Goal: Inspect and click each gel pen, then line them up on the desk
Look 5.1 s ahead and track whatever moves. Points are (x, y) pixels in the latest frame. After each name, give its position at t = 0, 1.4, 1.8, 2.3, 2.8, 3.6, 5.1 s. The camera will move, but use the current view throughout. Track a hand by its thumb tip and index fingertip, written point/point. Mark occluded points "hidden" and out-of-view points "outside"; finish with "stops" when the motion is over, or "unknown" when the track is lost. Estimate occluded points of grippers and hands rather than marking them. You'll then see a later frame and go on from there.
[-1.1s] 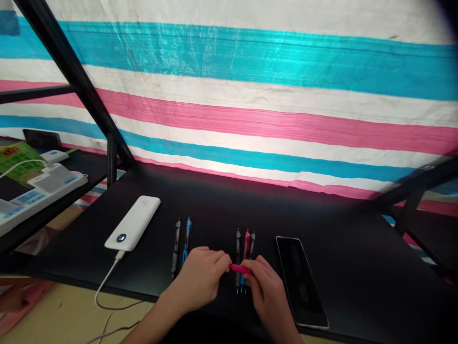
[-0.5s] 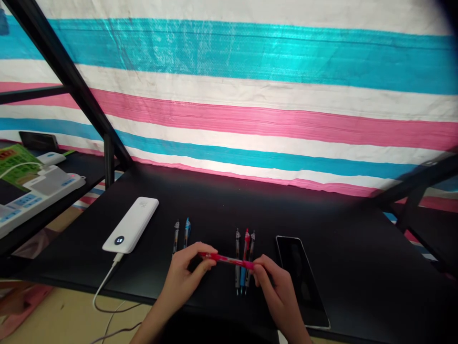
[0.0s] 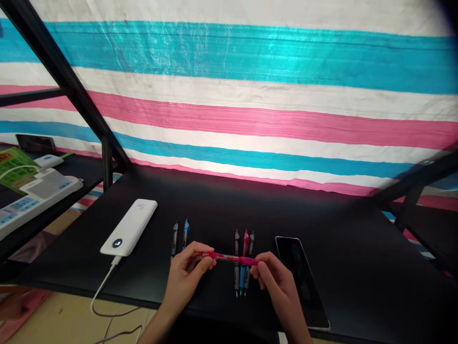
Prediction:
pink gel pen: (228, 258) (228, 258) (225, 253) (229, 255) (230, 261) (228, 261) (226, 267)
left hand: (210, 255)/(213, 254) (205, 254)/(207, 255) (197, 248)/(198, 249) (199, 249)/(201, 250) (210, 255)/(212, 256) (207, 253)/(209, 254) (207, 258)/(211, 261)
right hand: (256, 258)/(253, 272) (259, 259)/(258, 260) (276, 258)/(271, 258) (275, 259)/(270, 260) (257, 267)/(256, 267) (252, 270)/(249, 263) (251, 268)/(257, 296)

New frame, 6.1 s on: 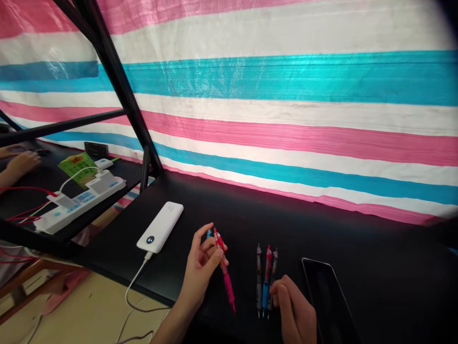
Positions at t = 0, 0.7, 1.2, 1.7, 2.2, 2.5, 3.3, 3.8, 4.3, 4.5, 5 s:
pink gel pen: (225, 270) (217, 273) (206, 262) (211, 256) (207, 258) (223, 247) stops
gray gel pen: (259, 280) (259, 280) (259, 280) (259, 280) (259, 280) (259, 280) (259, 280) (257, 285) (257, 288) (255, 289) (264, 278)
left hand: (221, 246)/(213, 226) (219, 250)/(212, 236) (207, 236)/(202, 225) (216, 231)/(213, 220) (213, 237)/(216, 222) (212, 242)/(216, 228) (218, 266)/(227, 252) (247, 275)/(259, 279) (251, 279)/(259, 282) (248, 281)/(254, 292) (236, 266)/(243, 261)
right hand: (279, 283)/(271, 304) (273, 283)/(268, 306) (273, 283)/(269, 308) (273, 284)/(269, 307) (271, 284)/(269, 307) (271, 283)/(269, 308) (276, 285)/(272, 309) (301, 299)/(291, 319) (274, 291)/(269, 309) (272, 294)/(268, 309) (289, 287)/(281, 294)

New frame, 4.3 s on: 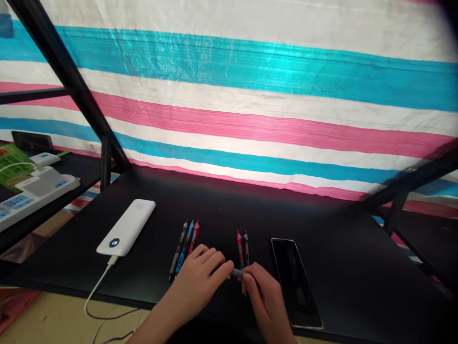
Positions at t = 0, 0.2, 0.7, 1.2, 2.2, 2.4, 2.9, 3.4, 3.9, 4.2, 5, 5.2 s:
gray gel pen: (230, 272) (229, 274) (237, 263) (231, 265) (226, 261) (226, 261) (227, 261) (227, 260) (227, 260) (230, 259) stops
left hand: (225, 265)/(233, 267) (222, 268)/(228, 277) (210, 256)/(217, 250) (212, 263)/(209, 255) (207, 256)/(203, 253) (208, 255)/(203, 253) (207, 255)/(203, 252) (206, 255)/(201, 251) (206, 254)/(203, 251) (203, 253)/(201, 251) stops
right hand: (245, 272)/(241, 289) (244, 275)/(240, 290) (258, 266)/(252, 274) (258, 263)/(251, 293) (254, 263)/(249, 269) (256, 262)/(254, 284) (256, 262)/(250, 267) (257, 260)/(254, 280) (256, 262)/(248, 266) (257, 263)/(254, 267) (275, 266)/(276, 267) (275, 265)/(275, 265)

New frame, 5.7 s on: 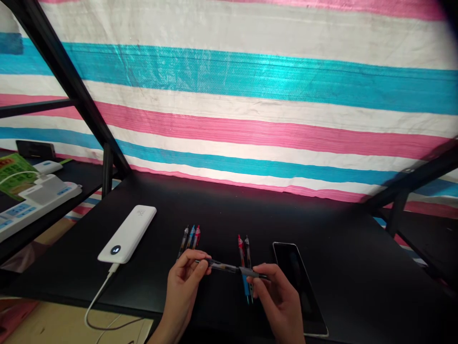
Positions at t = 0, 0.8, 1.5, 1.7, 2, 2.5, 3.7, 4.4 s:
gray gel pen: (231, 269) (232, 269) (230, 271) (230, 270) (230, 271) (229, 272) (205, 268) (220, 279)
left hand: (207, 259)/(205, 259) (208, 261)/(205, 260) (207, 261)/(204, 260) (207, 261)/(204, 260) (208, 261)/(205, 259) (209, 264)/(207, 263) (211, 245)/(205, 228) (223, 252)/(217, 245)
right hand: (255, 275)/(253, 273) (255, 275)/(253, 281) (255, 275)/(252, 284) (252, 278)/(253, 276) (249, 280)/(251, 280) (256, 274)/(258, 298) (260, 270)/(247, 283) (262, 270)/(249, 284)

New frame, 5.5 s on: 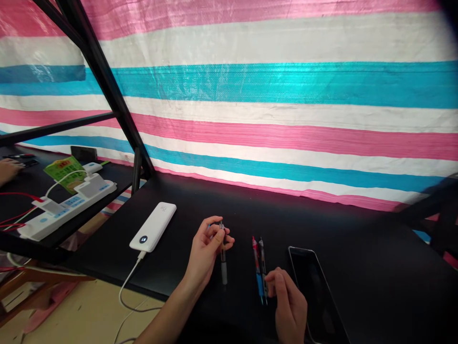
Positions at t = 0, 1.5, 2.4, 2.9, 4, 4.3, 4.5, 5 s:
gray gel pen: (223, 256) (215, 251) (219, 247) stops
red pen with blue grip: (258, 269) (258, 269) (258, 269) (259, 266) (256, 272) (251, 270) (252, 268) (248, 267)
left hand: (227, 228)/(222, 221) (221, 229)/(224, 223) (213, 253)/(223, 248) (246, 277)/(263, 273) (248, 268)/(260, 270) (240, 267)/(256, 270) stops
right hand: (277, 271)/(265, 286) (275, 272)/(264, 286) (285, 274)/(272, 288) (286, 276)/(275, 285) (293, 286)/(280, 297) (299, 323)/(288, 338) outside outside

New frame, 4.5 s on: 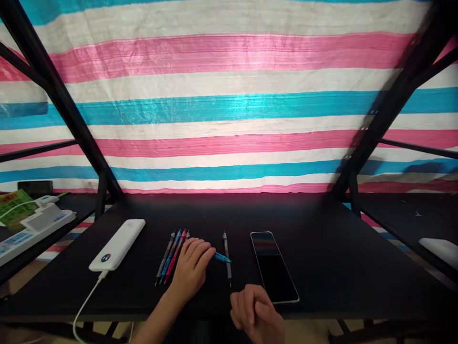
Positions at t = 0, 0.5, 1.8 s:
red pen with blue grip: (213, 254) (209, 255) (196, 267)
left hand: (201, 253)/(217, 252) (198, 252)/(213, 252) (185, 265)/(185, 268)
right hand: (258, 302)/(256, 322) (257, 312)/(258, 332) (221, 268)/(219, 271)

